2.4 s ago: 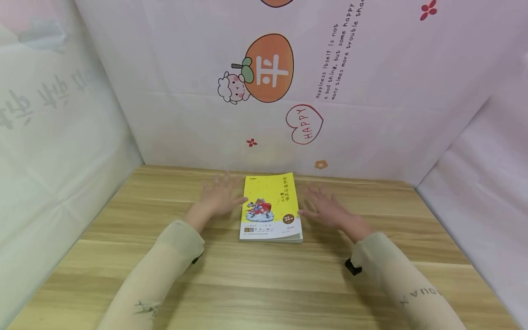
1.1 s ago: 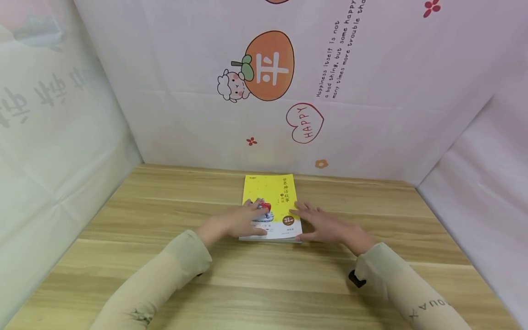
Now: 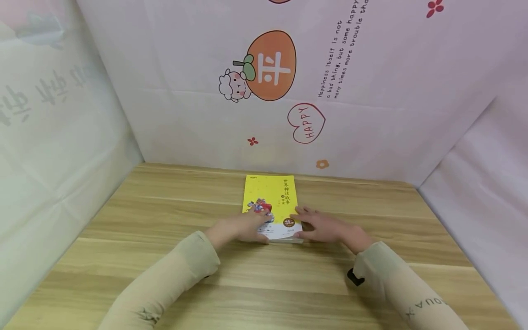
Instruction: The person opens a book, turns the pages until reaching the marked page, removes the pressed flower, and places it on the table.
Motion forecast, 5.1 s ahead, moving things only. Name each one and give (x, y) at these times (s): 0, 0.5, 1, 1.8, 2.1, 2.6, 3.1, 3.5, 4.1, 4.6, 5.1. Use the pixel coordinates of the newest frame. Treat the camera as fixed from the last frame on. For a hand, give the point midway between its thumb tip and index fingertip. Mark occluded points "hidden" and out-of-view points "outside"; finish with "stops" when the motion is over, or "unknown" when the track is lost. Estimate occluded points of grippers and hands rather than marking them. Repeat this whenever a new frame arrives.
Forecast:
yellow paperback book: (271, 208) (271, 208) (272, 207) (272, 207) (272, 207) (271, 207) (262, 206) (253, 205) (250, 206) stops
left hand: (278, 229) (281, 230) (291, 230) (285, 215) (281, 196) (272, 195) (253, 198) (252, 195) (244, 200) (242, 202) unknown

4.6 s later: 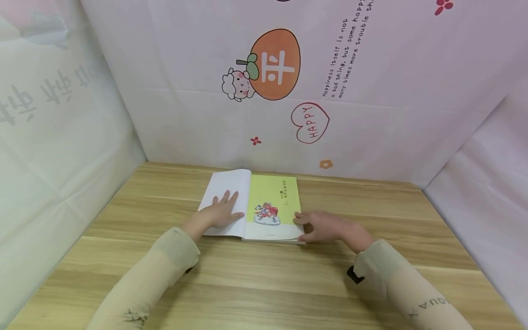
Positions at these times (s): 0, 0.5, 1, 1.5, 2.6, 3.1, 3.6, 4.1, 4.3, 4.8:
right hand: (301, 231) (301, 219) (282, 211) (260, 215) unknown

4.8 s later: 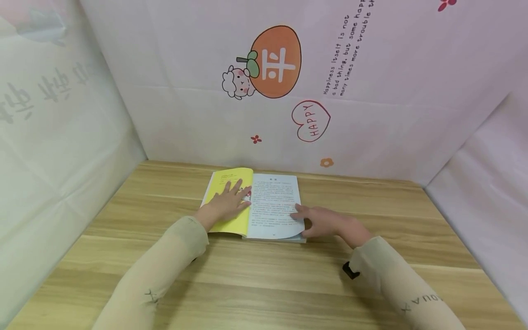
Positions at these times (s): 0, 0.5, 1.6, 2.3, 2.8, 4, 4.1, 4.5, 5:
right hand: (301, 225) (297, 213) (271, 212) (254, 219) (247, 223) (291, 230) (293, 230) (296, 229) (301, 230)

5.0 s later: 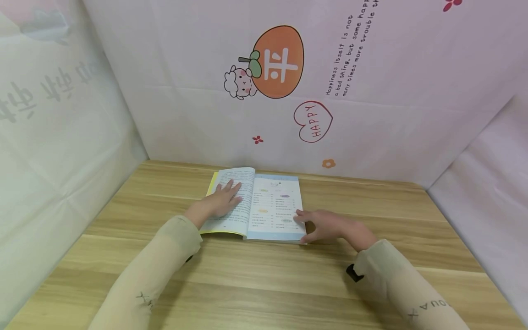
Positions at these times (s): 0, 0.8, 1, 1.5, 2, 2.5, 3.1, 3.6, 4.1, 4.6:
right hand: (302, 231) (303, 218) (299, 212) (287, 206) (270, 218) (258, 219) (250, 219) (265, 218) (277, 227) (293, 233)

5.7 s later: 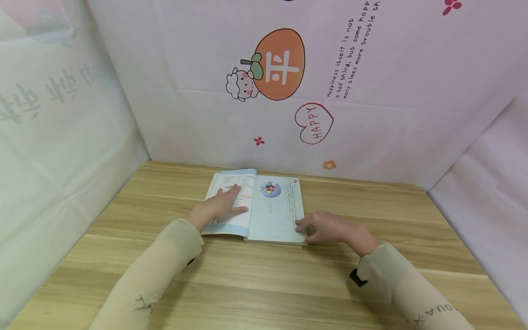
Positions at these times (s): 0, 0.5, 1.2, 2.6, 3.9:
right hand: (305, 239) (306, 238) (304, 218) (255, 225) (251, 228)

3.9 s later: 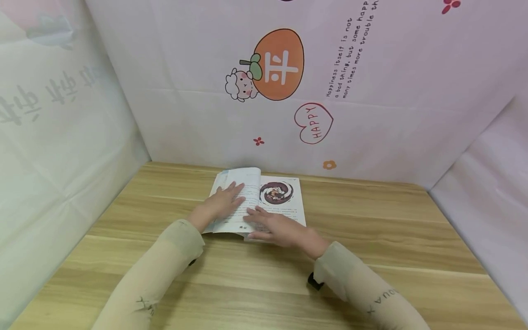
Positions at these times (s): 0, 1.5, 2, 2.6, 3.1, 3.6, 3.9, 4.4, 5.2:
left hand: (249, 190) (247, 197) (246, 197) (249, 195) (250, 192) (254, 187) (256, 193) (249, 191) (255, 202)
right hand: (251, 228) (299, 236) (300, 221) (277, 216) (265, 225) (253, 227) (248, 229) (263, 229) (291, 237)

